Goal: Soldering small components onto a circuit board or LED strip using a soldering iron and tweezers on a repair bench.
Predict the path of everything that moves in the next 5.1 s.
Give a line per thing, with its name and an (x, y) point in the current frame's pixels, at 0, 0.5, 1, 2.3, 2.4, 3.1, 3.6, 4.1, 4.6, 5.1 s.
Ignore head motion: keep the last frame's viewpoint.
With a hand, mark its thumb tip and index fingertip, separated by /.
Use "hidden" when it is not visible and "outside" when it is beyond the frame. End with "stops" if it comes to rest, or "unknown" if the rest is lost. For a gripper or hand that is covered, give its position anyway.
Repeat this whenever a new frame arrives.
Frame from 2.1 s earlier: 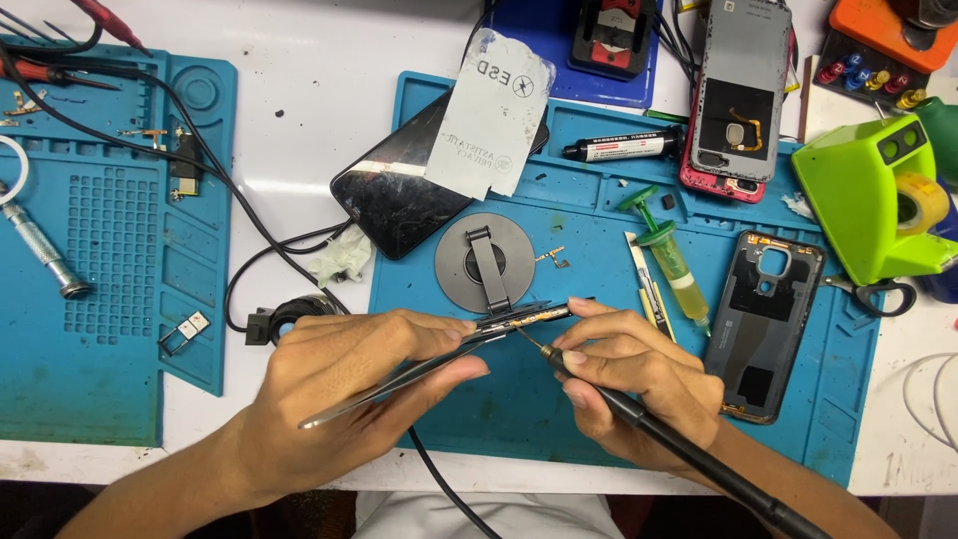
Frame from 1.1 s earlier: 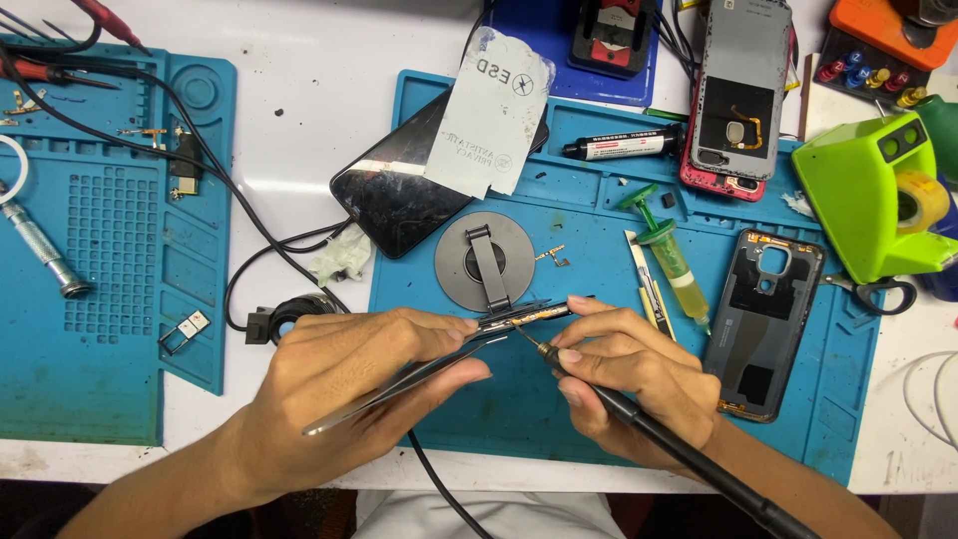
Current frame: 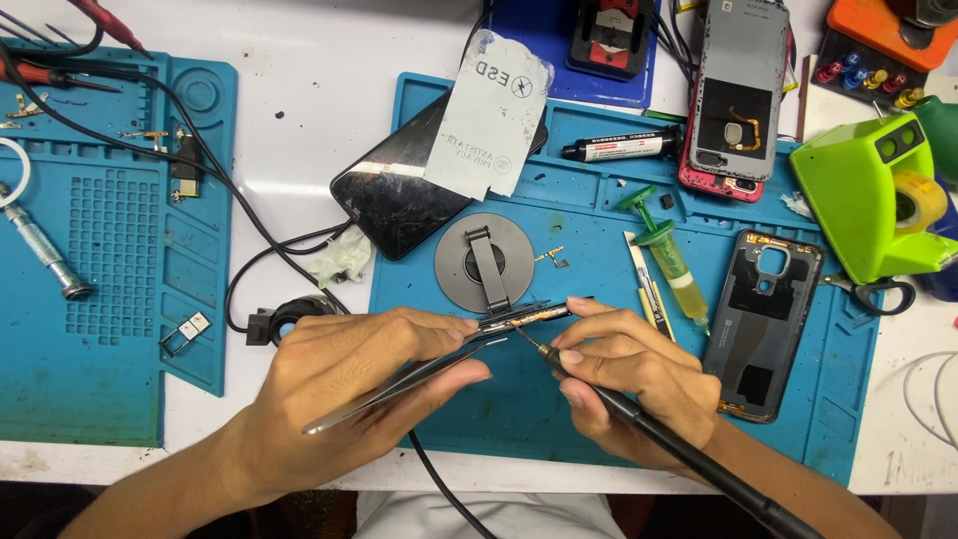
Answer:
black soldering iron: (659, 433) (652, 419) (613, 420) (605, 430) (618, 424) (656, 422) stops
curved metal tweezers: (401, 385) (405, 384) (403, 384) (394, 382) (391, 384) (359, 339) (385, 360) (390, 366) stops
left hand: (483, 382)/(457, 352) (486, 382)/(454, 351) (485, 385)/(452, 353) (478, 382)/(448, 348) (479, 383)/(449, 349) (444, 348)/(414, 316) (463, 365)/(433, 336) (474, 366)/(443, 341) stops
right hand: (569, 381)/(569, 366) (601, 377)/(595, 353) (564, 394)/(541, 380) (543, 386)/(534, 376) (579, 408)/(545, 381) (580, 388)/(585, 355) (584, 382)/(595, 360) (586, 379)/(595, 360) (581, 379)/(592, 357) (578, 381)/(587, 362)

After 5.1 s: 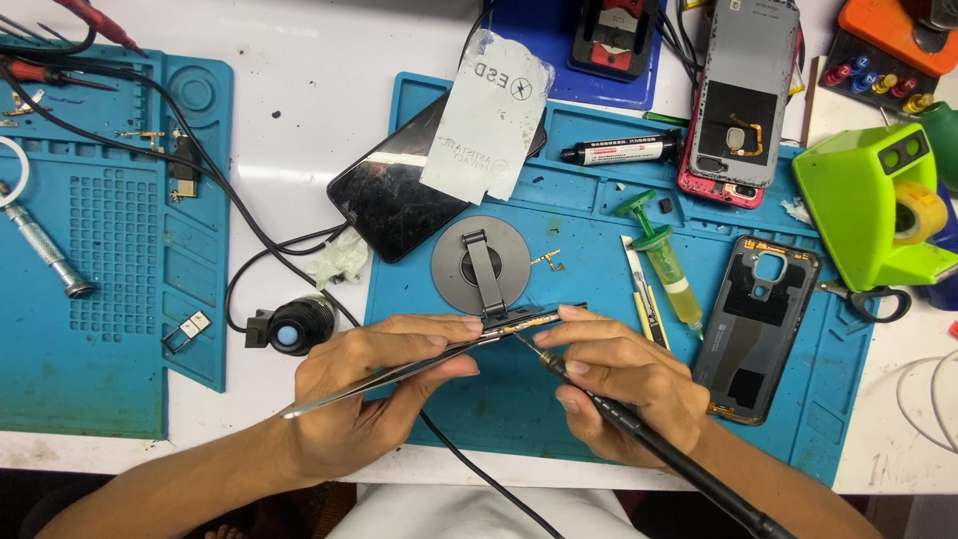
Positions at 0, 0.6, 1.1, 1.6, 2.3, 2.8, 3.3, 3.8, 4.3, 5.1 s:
black soldering iron: (645, 434) (644, 436) (636, 433) (632, 436) (633, 436) (633, 437) (640, 437) (650, 442) (666, 481) (640, 481)
curved metal tweezers: (386, 379) (386, 377) (389, 375) (388, 375) (389, 377) (375, 372) (377, 370) (398, 395) (465, 508) (493, 402)
left hand: (468, 381)/(436, 350) (470, 378)/(437, 349) (470, 378)/(436, 350) (471, 379)/(438, 351) (471, 380)/(438, 352) (464, 373)/(428, 346) (465, 372)/(429, 345) (478, 386)/(442, 367) (527, 464)/(503, 473) (532, 421)/(519, 415)
right hand: (567, 393)/(577, 374) (564, 393)/(578, 378) (558, 391)/(573, 373) (554, 390)/(567, 374) (555, 389)/(567, 374) (551, 386)/(564, 372) (543, 391)/(560, 370) (600, 405)/(615, 389) (627, 429)/(641, 425) (607, 441)/(593, 415)

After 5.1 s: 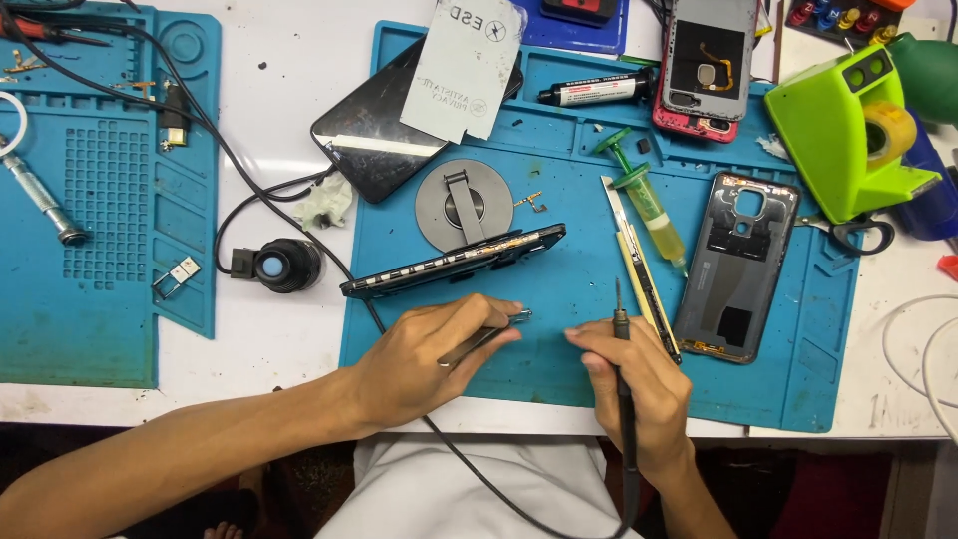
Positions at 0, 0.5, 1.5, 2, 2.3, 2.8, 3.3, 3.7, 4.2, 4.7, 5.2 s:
black soldering iron: (624, 397) (633, 408) (622, 372) (625, 351) (534, 362) (1, 67) outside outside outside outside (562, 338)
curved metal tweezers: (479, 340) (486, 353) (550, 316) (544, 308) stops
blue solder wire spool: hidden hidden hidden hidden hidden hidden hidden hidden outside outside (211, 220)
left hand: (514, 342)/(501, 335) (506, 350)/(528, 332) (557, 413)/(552, 384) (178, 275)/(180, 294) (75, 190)/(76, 199) outside outside outside outside outside (216, 209)/(167, 215)
right hand: (589, 358)/(576, 340) (604, 380)/(589, 347) (590, 336)/(581, 310) (567, 366)/(570, 289) (496, 308)/(467, 327) outside outside outside outside outside (373, 250)/(460, 289)

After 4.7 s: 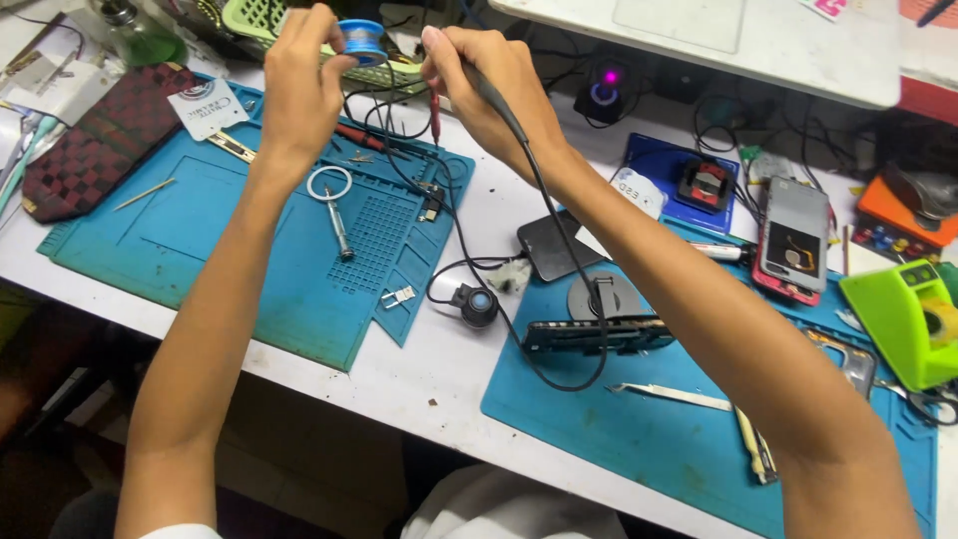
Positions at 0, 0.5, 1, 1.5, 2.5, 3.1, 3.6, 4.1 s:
black soldering iron: (482, 84) (763, 314) (833, 345) (759, 357) (758, 355) (723, 382) (732, 367) (730, 364)
opened black phone body: (599, 335) (599, 335) (599, 335) (604, 325) (630, 290) stops
blue solder wire spool: (359, 42) (596, 219) (675, 251) (593, 240) stops
left hand: (344, 52)/(334, 54) (568, 230)/(565, 222) (670, 254)/(669, 222) (595, 238)/(616, 217) (631, 275)/(632, 269) (627, 277)/(623, 274) stops
right hand: (424, 35)/(427, 93) (680, 248)/(708, 281) (747, 310)/(810, 332) (705, 319)/(740, 352) (759, 355)/(780, 333) (689, 372)/(697, 348) (698, 353)/(693, 331) (689, 348)/(698, 328)

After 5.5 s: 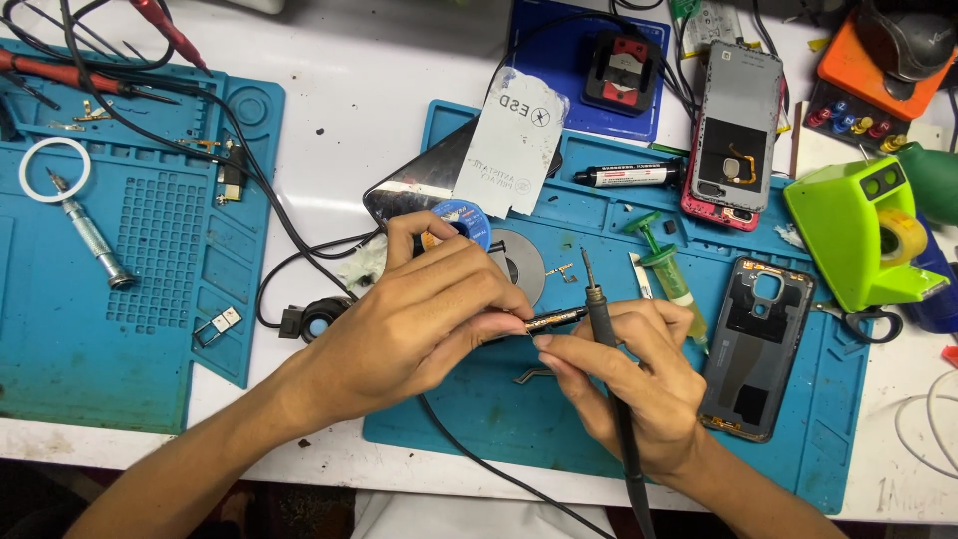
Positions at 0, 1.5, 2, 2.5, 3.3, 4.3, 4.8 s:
black soldering iron: (618, 397) (645, 433) (644, 427) (640, 428) (643, 431) (646, 436) (648, 438)
left hand: (521, 321)/(521, 322) (507, 319)/(489, 324) stops
right hand: (548, 352)/(545, 344) (587, 395)/(596, 378) (588, 389)/(591, 374) (586, 387)/(583, 371) stops

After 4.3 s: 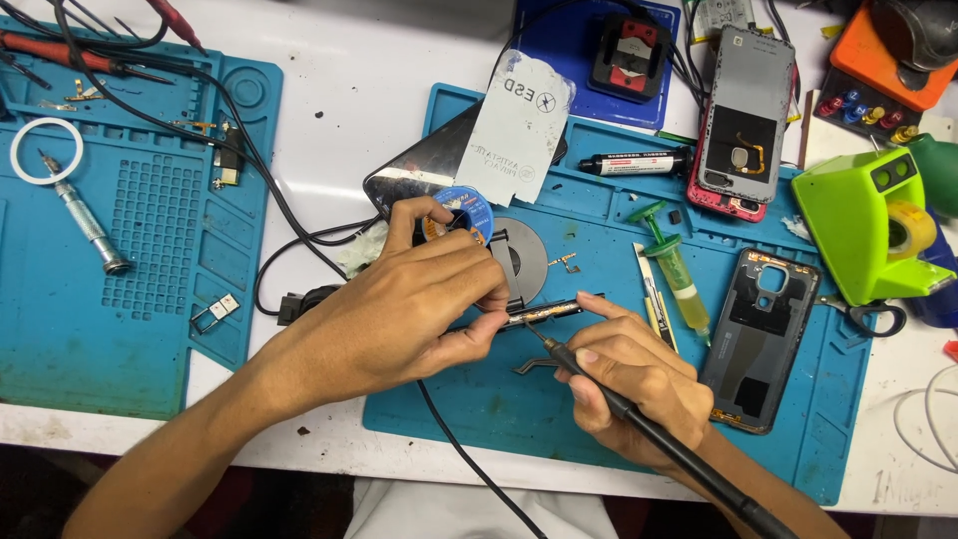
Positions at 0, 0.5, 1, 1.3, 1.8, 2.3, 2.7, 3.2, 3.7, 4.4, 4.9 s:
black soldering iron: (650, 428) (651, 431) (659, 431) (696, 427) (665, 420) (695, 451) (703, 490) (681, 366) (727, 365) (751, 394) (769, 405)
curved metal tweezers: (543, 362) (543, 362) (543, 362) (543, 362) (592, 370) (643, 405) (642, 450) (510, 428) (557, 418) (544, 396) (534, 383)
opened black phone body: (506, 320) (506, 320) (506, 320) (506, 320) (506, 320) (506, 320) (506, 320) (506, 320) (571, 321) (594, 330) (596, 329)
round gray phone stand: (506, 262) (506, 262) (506, 262) (506, 262) (506, 262) (506, 262) (506, 262) (506, 262) (572, 266) (597, 277) (597, 275)
left hand: (503, 314)/(485, 319) (504, 312)/(486, 317) (480, 242)/(470, 235) (435, 224)/(469, 215) (384, 193)/(452, 197) (601, 404)/(615, 374) (596, 432)/(602, 399) (539, 416)/(547, 398) (579, 421)/(590, 402) (569, 401)/(583, 380) (562, 410)/(557, 380)
right hand: (583, 380)/(583, 366) (582, 377)/(582, 363) (613, 390)/(611, 369) (663, 382)/(672, 367) (626, 378)/(625, 383) (631, 394)/(668, 425) (615, 456)/(685, 486) (593, 334)/(666, 346) (650, 329)/(713, 363) (670, 353)/(734, 392) (697, 350)/(753, 389)

